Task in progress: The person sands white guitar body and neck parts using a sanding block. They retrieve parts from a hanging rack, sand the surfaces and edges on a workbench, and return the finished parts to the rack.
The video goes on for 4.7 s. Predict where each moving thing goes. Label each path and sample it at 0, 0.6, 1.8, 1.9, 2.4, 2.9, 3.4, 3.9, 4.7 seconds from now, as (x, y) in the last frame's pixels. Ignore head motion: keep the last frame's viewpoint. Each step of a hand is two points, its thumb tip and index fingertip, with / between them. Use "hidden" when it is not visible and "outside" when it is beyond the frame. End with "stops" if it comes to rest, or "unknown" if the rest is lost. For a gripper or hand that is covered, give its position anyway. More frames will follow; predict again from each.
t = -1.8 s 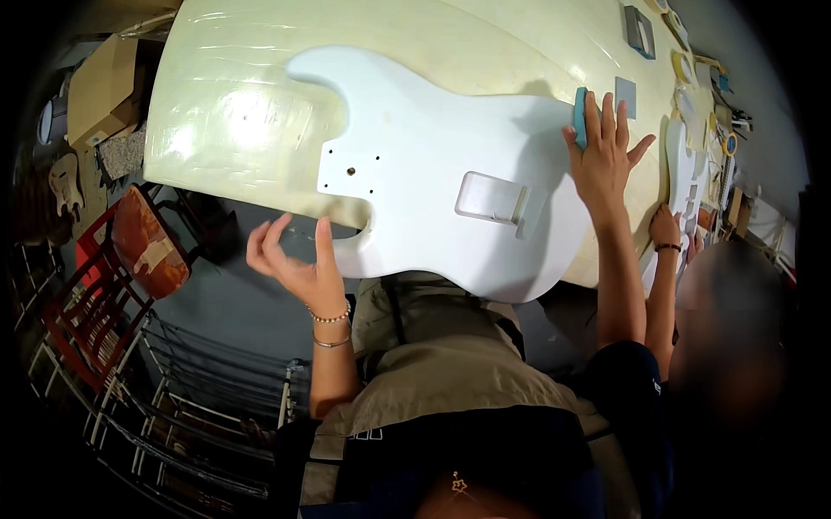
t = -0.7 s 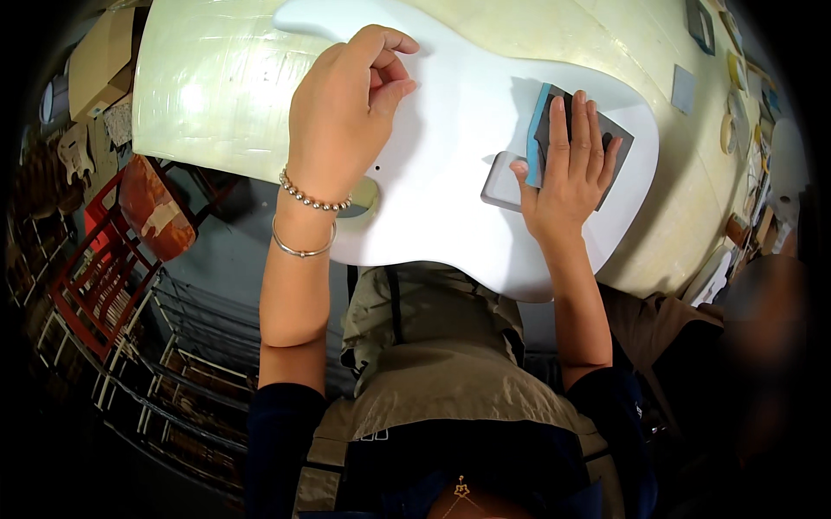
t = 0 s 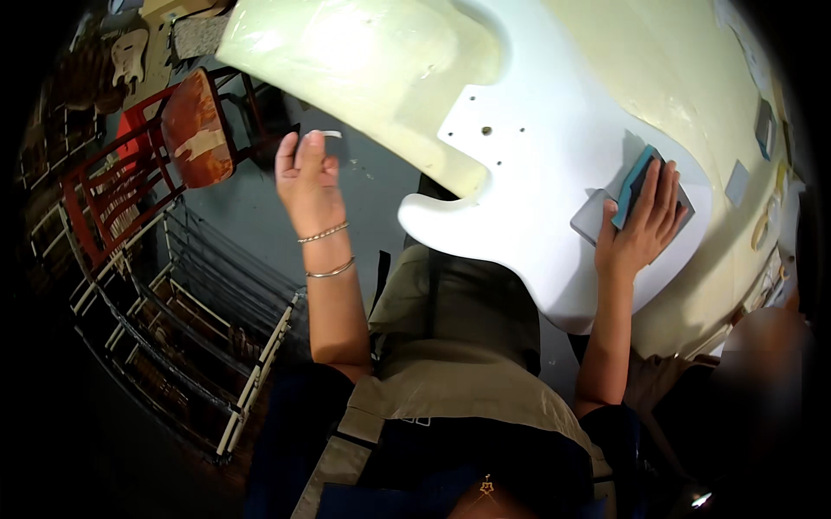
white guitar body: (558, 175) (558, 175) (574, 203) (561, 210) (568, 180) (568, 180) (568, 180) (568, 180) (553, 172)
blue and gray sanding block: (652, 195) (652, 192) (531, 49) (557, 89) (589, 117) (538, 177) (545, 218) (543, 216) (551, 175)
left hand: (314, 137)/(294, 134) (477, 156)/(462, 110) (442, 210)/(449, 189) (440, 207)/(447, 180) (352, 166)/(344, 147) (342, 124)/(339, 126) (503, 110)/(493, 91) (526, 101)/(522, 76) (383, 178)/(394, 167)
right hand: (609, 191)/(655, 161) (606, 191)/(656, 163) (466, 93)/(481, 11) (485, 109)/(501, 28) (524, 137)/(543, 70) (469, 188)/(500, 125) (473, 239)/(512, 181) (468, 240)/(509, 182) (483, 172)/(546, 119)

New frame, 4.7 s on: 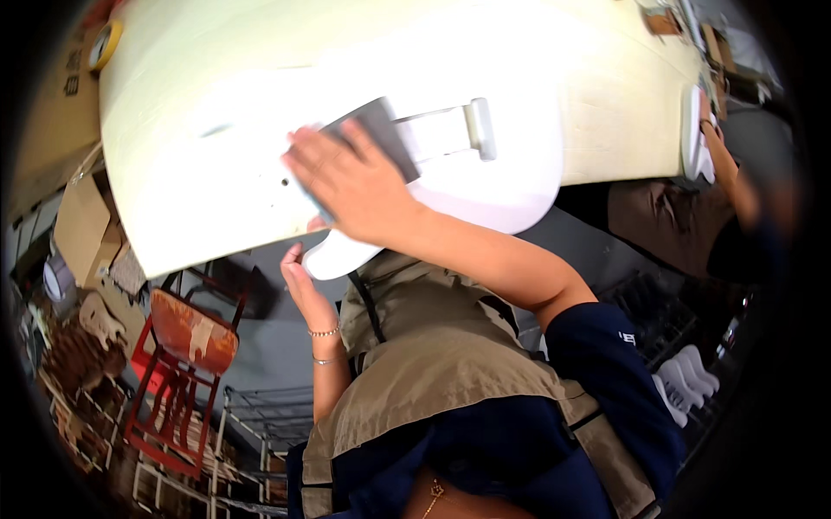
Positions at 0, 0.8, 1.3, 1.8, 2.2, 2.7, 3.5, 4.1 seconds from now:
white guitar body: (403, 136) (389, 141) (386, 138) (387, 142) (388, 140) (398, 146) (398, 140) (407, 134)
blue and gray sanding block: (357, 156) (541, 190) (541, 187) (486, 202) (500, 205) (415, 249) (346, 188) (331, 272)
left hand: (289, 262)/(296, 247) (280, 268)/(300, 246) (272, 270)/(293, 249) (285, 253)/(311, 239) (292, 245)/(312, 233) (299, 244)/(318, 234) (306, 245)/(322, 239) (284, 264)/(308, 243)
right hand: (320, 202)/(308, 134) (496, 220)/(496, 161) (499, 219)/(488, 158) (418, 209)/(437, 149) (447, 198)/(470, 152) (392, 270)/(394, 214) (327, 191)/(321, 142) (322, 304)/(296, 262)

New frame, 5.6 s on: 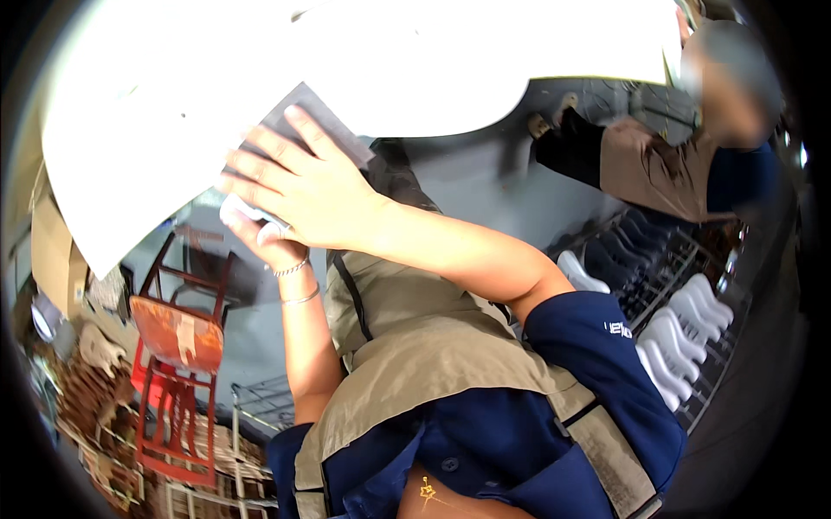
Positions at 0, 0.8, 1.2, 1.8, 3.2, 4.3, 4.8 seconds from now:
white guitar body: (338, 58) (302, 62) outside (732, 96) (640, 327) (650, 337) (644, 332)
blue and gray sanding block: (305, 143) outside outside outside hidden hidden hidden
white wire hook: hidden hidden hidden hidden (614, 477) (620, 369) (620, 359)
left hand: (222, 216)/(243, 180) (197, 235)/(206, 195) outside/(152, 182) unknown
right hand: (283, 207)/(254, 150) outside unknown

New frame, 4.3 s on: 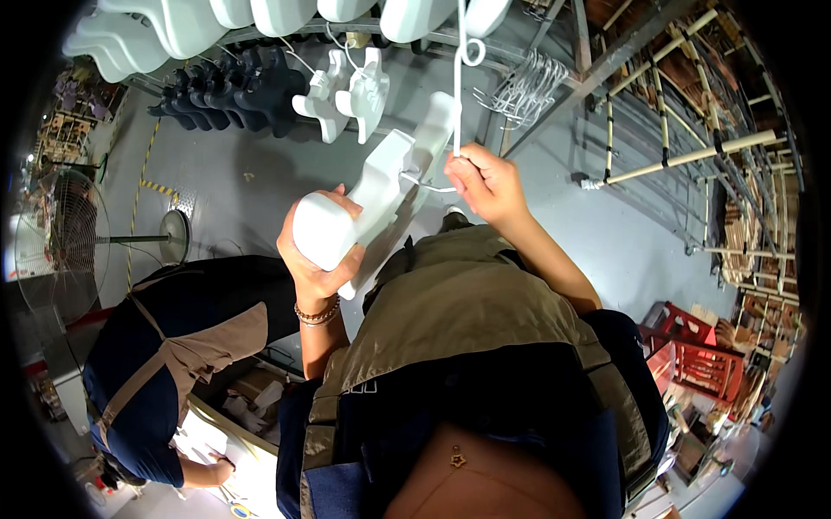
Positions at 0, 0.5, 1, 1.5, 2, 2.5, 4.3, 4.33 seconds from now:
white guitar body: (377, 208) (382, 206) (398, 207) (401, 164) (399, 113) (414, 107) hidden hidden
white guitar body: (486, 16) (486, 16) (486, 16) (486, 16) (486, 16) (486, 16) outside outside
white wire hook: (461, 84) (441, 90) (422, 106) (404, 106) (422, 55) (433, 65) hidden hidden
left hand: (361, 248)/(339, 206) (365, 254)/(345, 212) (392, 249)/(385, 219) (406, 199)/(395, 179) (406, 141)/(398, 121) (412, 130)/(406, 115) unknown
right hand: (455, 160)/(450, 171) (439, 160)/(436, 166) (411, 143)/(410, 142) (404, 122)/(401, 125) (414, 73)/(411, 74) (426, 89)/(430, 79) unknown

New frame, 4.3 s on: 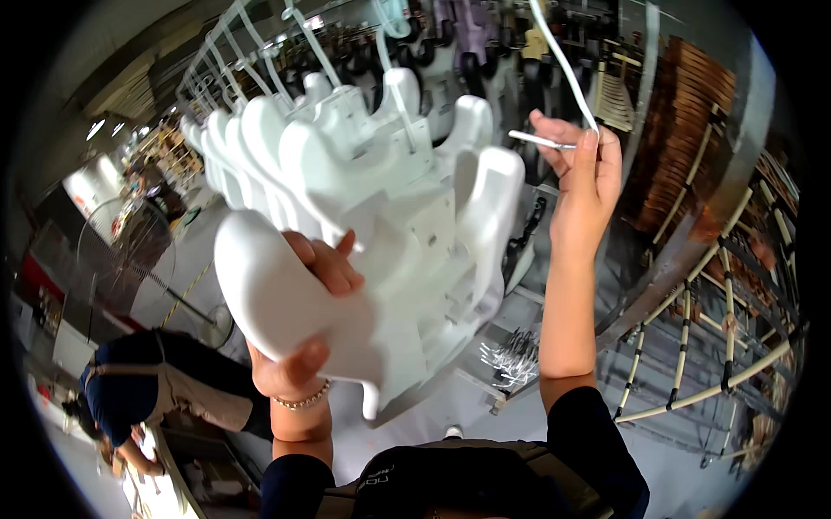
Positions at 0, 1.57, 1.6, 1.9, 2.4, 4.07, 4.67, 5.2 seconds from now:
white guitar body: (383, 285) hidden hidden hidden hidden outside outside outside
right hand: (592, 131)/(576, 127) outside stops

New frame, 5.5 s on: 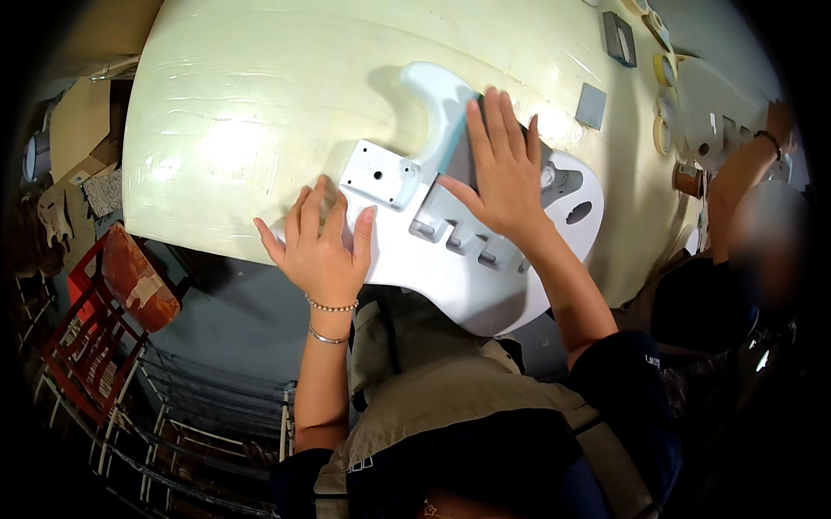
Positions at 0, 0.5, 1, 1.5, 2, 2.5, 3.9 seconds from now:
blue and gray sanding block: (487, 149) (589, 170) (531, 268) (547, 239) (575, 238) (545, 291) (480, 324)
left hand: (366, 207)/(339, 201) (354, 197)/(329, 195) (333, 194)/(315, 190) (328, 192)/(312, 186) (328, 193)/(310, 186) (329, 201)/(309, 187) (335, 182)/(317, 162)
right hand: (437, 172)/(472, 103) (548, 157)/(593, 130) (487, 274)/(518, 228) (503, 247)/(548, 195) (541, 235)/(585, 199) (512, 289)/(562, 257) (435, 345)/(474, 305)

